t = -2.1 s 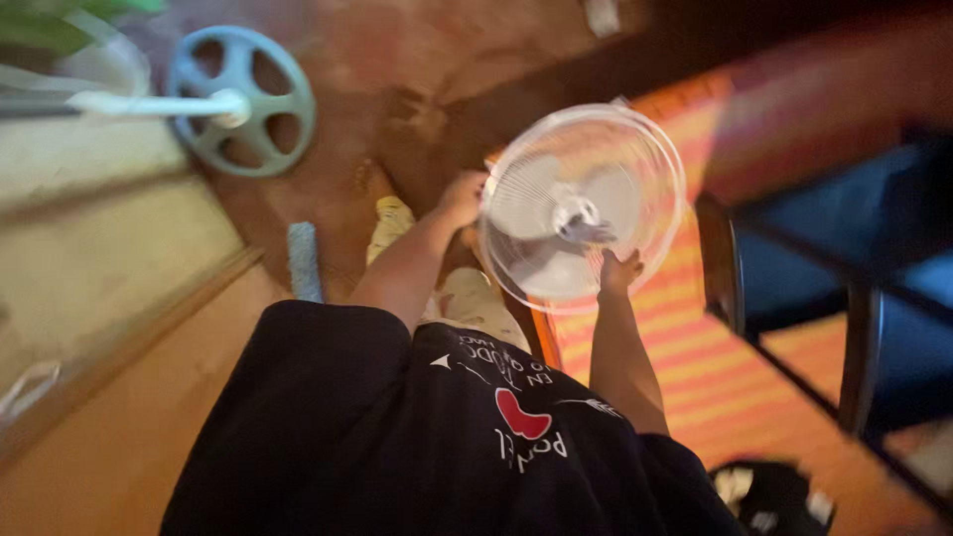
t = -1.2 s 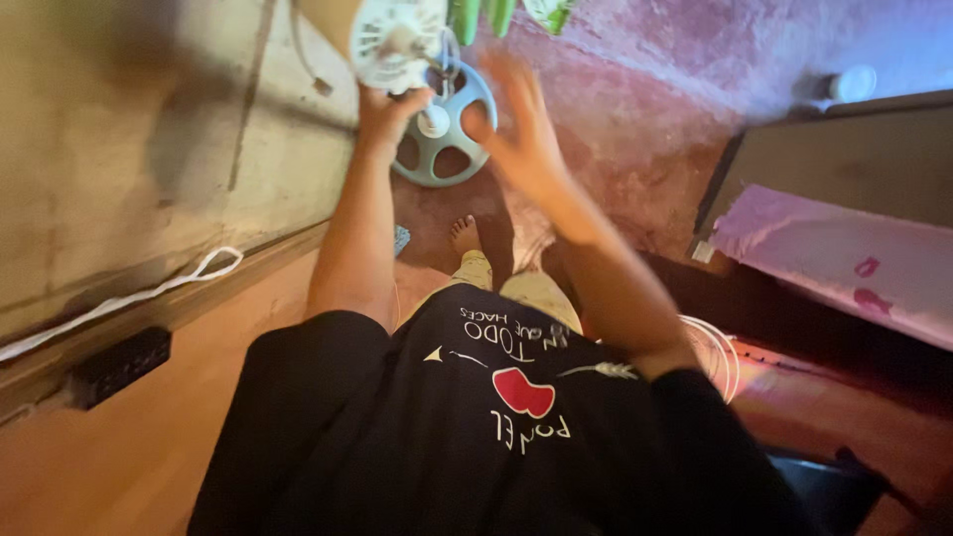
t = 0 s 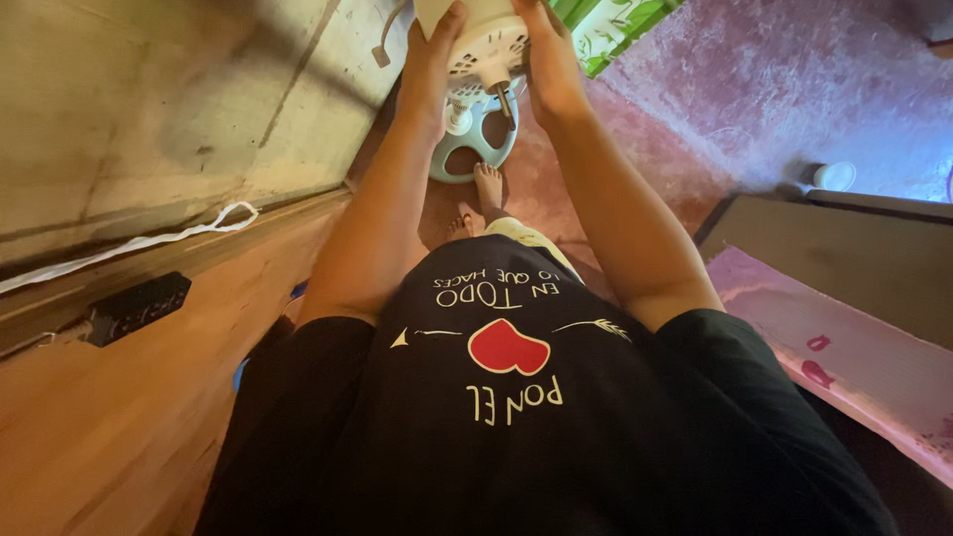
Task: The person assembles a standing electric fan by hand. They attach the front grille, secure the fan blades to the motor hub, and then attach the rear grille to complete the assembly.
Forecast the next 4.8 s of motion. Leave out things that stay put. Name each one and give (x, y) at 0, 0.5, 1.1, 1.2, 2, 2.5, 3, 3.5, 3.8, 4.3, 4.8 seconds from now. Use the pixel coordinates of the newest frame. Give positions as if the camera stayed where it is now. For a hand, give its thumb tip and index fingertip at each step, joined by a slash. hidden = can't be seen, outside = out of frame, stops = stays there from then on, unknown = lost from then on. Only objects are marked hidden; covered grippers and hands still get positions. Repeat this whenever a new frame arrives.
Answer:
pedestal fan stand with white motor and blue base: (476, 74) (476, 77) (472, 80) (472, 74) (466, 86) (506, 85) (531, 91) (561, 47) stops
white rear wire grille with open hub: (664, 402) (664, 402) (664, 402) (664, 402) (664, 402) (664, 402) (664, 402) (664, 402) (664, 402) (674, 376) (716, 353)
left hand: (453, 15)/(446, 4) (464, 46)/(445, 19) (451, 26)/(455, 2) (450, 17)/(451, 2) (483, 89)/(476, 56) (533, 94)/(531, 65) (564, 102)/(562, 79) (554, 185)/(545, 160) (599, 283)/(600, 267) (642, 329)/(646, 309) (672, 291)/(677, 278)
right hand: outside (536, 30)/(526, 12) (523, 33)/(520, 12) (525, 15)/outside (574, 167)/(582, 155) (594, 202)/(607, 191) (611, 215)/(621, 205) (624, 293)/(624, 287) (655, 369)/(653, 366) (699, 445)/(712, 463) (743, 429)/(753, 434)

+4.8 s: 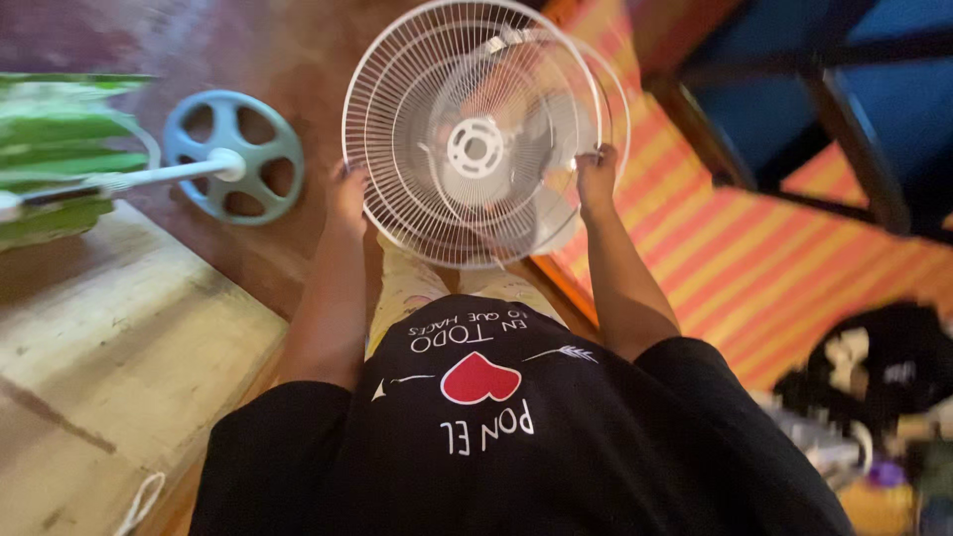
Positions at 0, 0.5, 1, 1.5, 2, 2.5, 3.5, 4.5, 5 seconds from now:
white rear wire grille with open hub: (475, 143) (278, 63) (155, 199) outside outside outside outside outside outside
left hand: (365, 171)/(355, 156) outside/(55, 248) outside/(33, 227) outside outside outside outside outside outside
right hand: (579, 154)/(597, 141) outside outside (43, 85)/outside outside outside outside outside outside

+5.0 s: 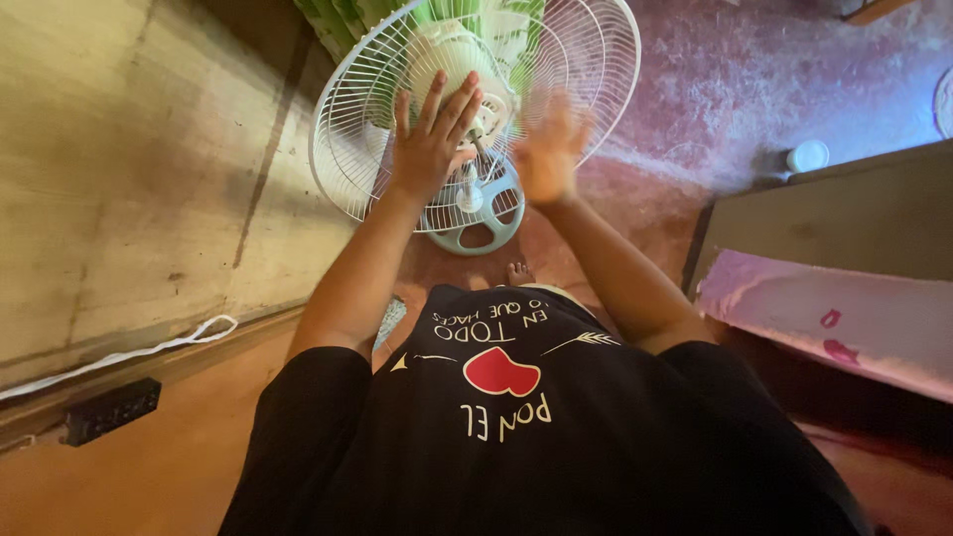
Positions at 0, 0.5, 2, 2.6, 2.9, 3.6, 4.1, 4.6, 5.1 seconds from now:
white rear wire grille with open hub: (476, 107) (484, 112) (459, 139) (459, 139) (459, 139) (459, 139) (459, 139) (480, 153) (492, 153)
white plastic lock nut ring: hidden hidden (719, 439) outside outside (571, 355) (510, 250) (567, 185) (544, 215)
left hand: (474, 156)/(480, 87) (467, 156)/(470, 105) (682, 440)/(686, 425) (851, 508)/(879, 460) (849, 504)/(876, 465) (526, 299)/(531, 264) (484, 238)/(482, 214) (489, 191)/(464, 144) (498, 185)/(491, 145)
right hand: (527, 141)/(531, 105) (496, 157)/(496, 109) (671, 433)/(693, 415) (878, 496)/(848, 457) (868, 503)/(870, 452) (544, 325)/(588, 280) (501, 251)/(522, 212) (547, 190)/(580, 165) (525, 216)/(548, 186)

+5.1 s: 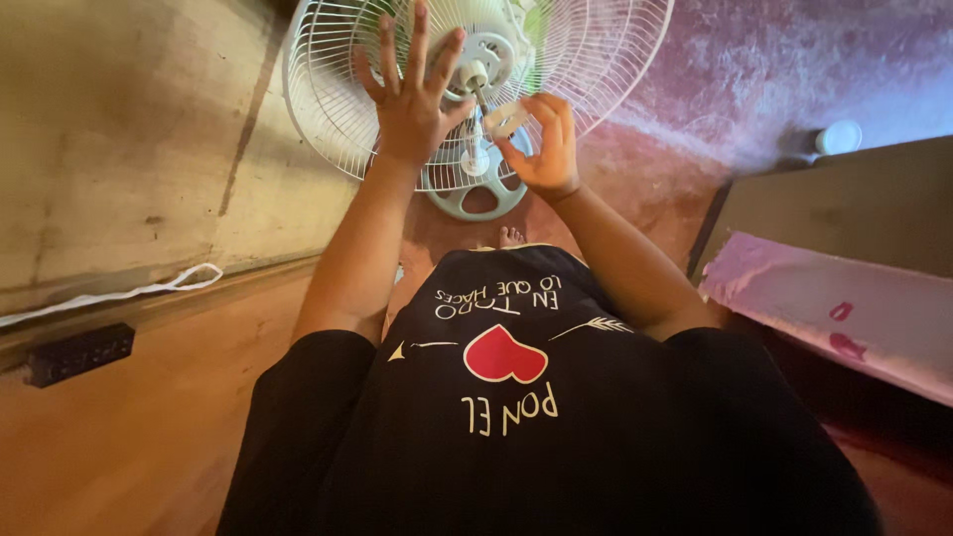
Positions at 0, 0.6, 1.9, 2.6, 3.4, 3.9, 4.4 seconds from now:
white rear wire grille with open hub: (476, 67) (478, 71) (480, 86) (481, 89) (480, 105) (475, 123) (472, 124)
white plastic lock nut ring: (505, 119) (474, 97) (493, 97) (486, 100) (484, 117) stops
left hand: (474, 99)/(458, 36) (476, 98)/(455, 41) (330, 27)/(331, 10) outside (378, 5)/outside (389, 28)/outside (423, 44)/outside
right hand: (500, 138)/(526, 97) (479, 116)/(494, 80) (491, 121)/(519, 82) (466, 118)/(507, 79) (538, 137)/(587, 138) (508, 152)/(561, 167) (491, 154)/(554, 176)

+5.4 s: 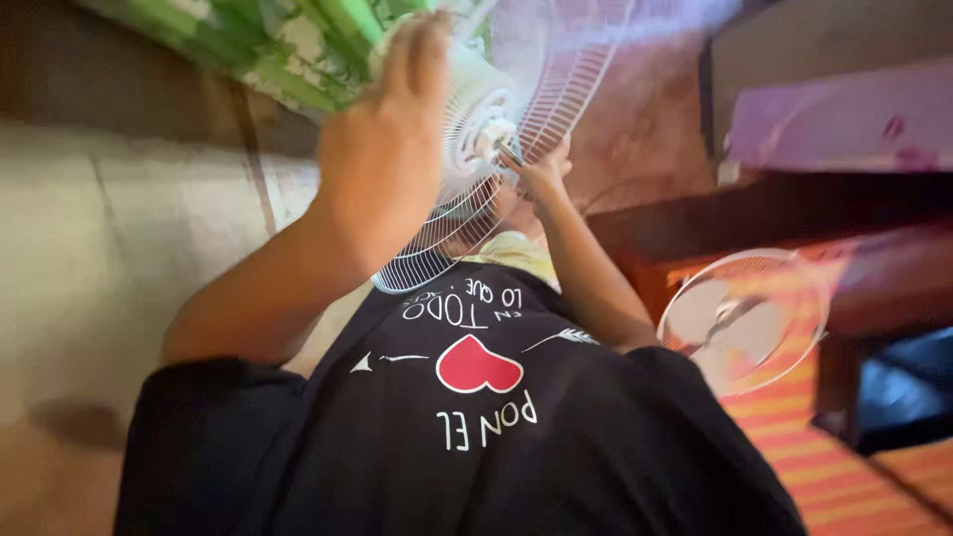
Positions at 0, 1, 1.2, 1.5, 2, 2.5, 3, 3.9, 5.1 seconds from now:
pedestal fan stand with white motor and blue base: (474, 134) (453, 138) (438, 128) (398, 120) stops
white rear wire grille with open hub: (488, 134) (475, 93) (439, 85) (423, 84) (412, 100) stops
white plastic lock nut ring: (496, 141) (496, 141) (496, 141) (496, 141) (496, 141) (496, 141) (496, 141) (387, 117) (395, 115)
right hand: (503, 156)/(570, 125) (477, 140)/(494, 137) (459, 128)/(498, 136) (438, 112)/(473, 126) (453, 118)/(484, 83) (422, 117)/(412, 92) (448, 147)/(424, 103) (454, 144)/(411, 104) (457, 126)/(422, 109)

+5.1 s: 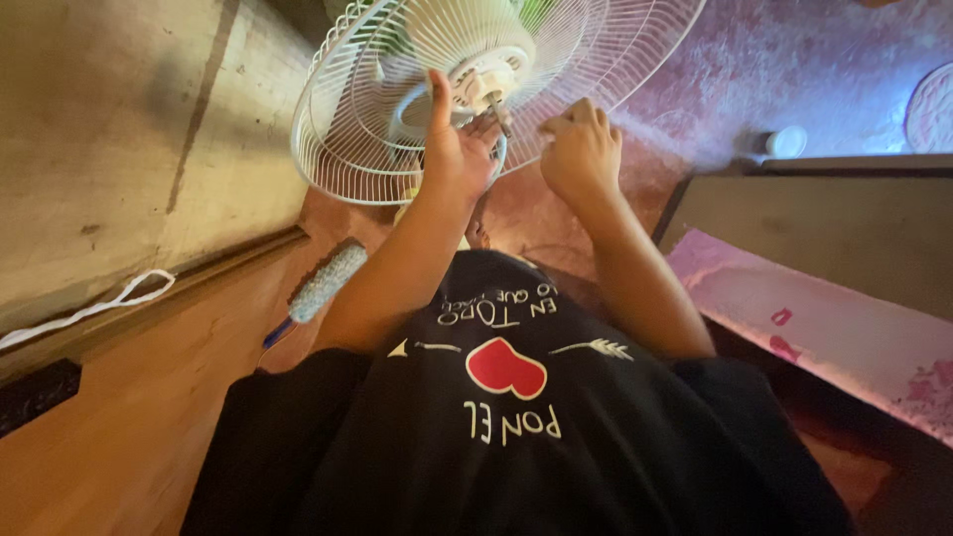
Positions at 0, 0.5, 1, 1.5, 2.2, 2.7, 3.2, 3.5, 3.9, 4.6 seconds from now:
left hand: (431, 84)/(460, 79) (437, 82)/(472, 79) (426, 83)/(475, 98) (430, 80)/(483, 97) (426, 79)/(480, 101) (436, 76)/(490, 97) (441, 77)/(492, 92) (443, 80)/(496, 101) (447, 81)/(495, 105) (447, 77)/(502, 86)
right hand: (553, 138)/(535, 106) (518, 165)/(490, 130) (466, 98)/(516, 95) (480, 86)/(525, 94) (506, 69)/(523, 97) (506, 81)/(520, 93) (519, 92)/(526, 80) (509, 87)/(531, 98) (503, 96)/(539, 87) (489, 87)/(532, 94)

